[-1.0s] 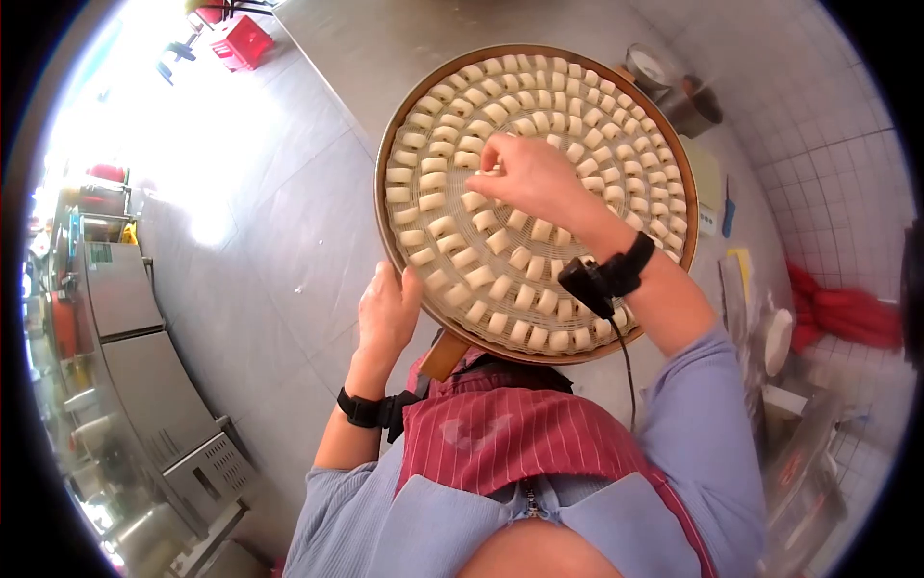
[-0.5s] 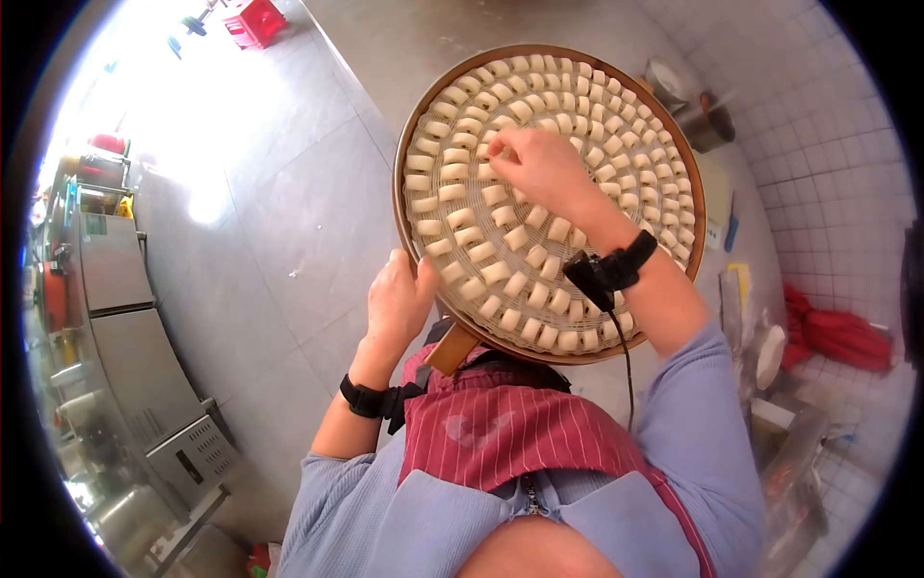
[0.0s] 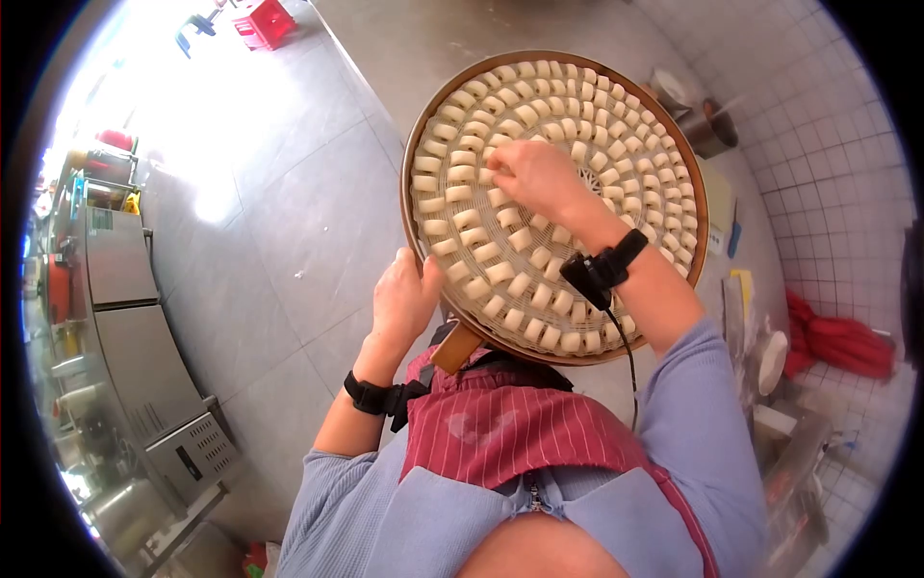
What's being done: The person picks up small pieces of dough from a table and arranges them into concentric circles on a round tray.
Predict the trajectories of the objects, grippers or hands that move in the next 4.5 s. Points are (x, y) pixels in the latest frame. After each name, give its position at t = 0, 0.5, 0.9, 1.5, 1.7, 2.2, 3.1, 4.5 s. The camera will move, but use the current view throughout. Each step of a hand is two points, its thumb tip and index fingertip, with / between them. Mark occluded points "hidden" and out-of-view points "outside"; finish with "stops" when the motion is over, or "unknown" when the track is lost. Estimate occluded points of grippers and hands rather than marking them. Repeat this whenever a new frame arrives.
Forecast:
right hand: (498, 170)/(498, 166) (502, 190)/(499, 184) (523, 208)/(520, 201) (541, 234)/(537, 219) (529, 236)/(528, 224) (582, 228)/(578, 213) (595, 266)/(601, 251) (572, 272)/(574, 265)

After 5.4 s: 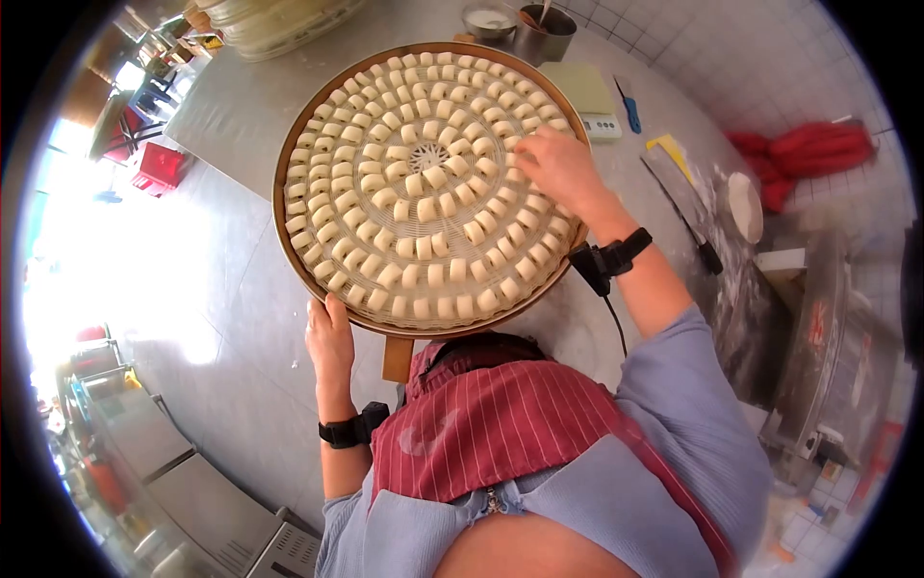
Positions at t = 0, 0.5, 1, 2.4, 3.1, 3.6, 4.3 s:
right hand: (521, 158)/(522, 150) (527, 154)/(528, 150) (471, 103)/(486, 96) (491, 115)/(509, 113) (491, 123)/(518, 129) (497, 119)/(519, 120) (515, 140)/(531, 139)

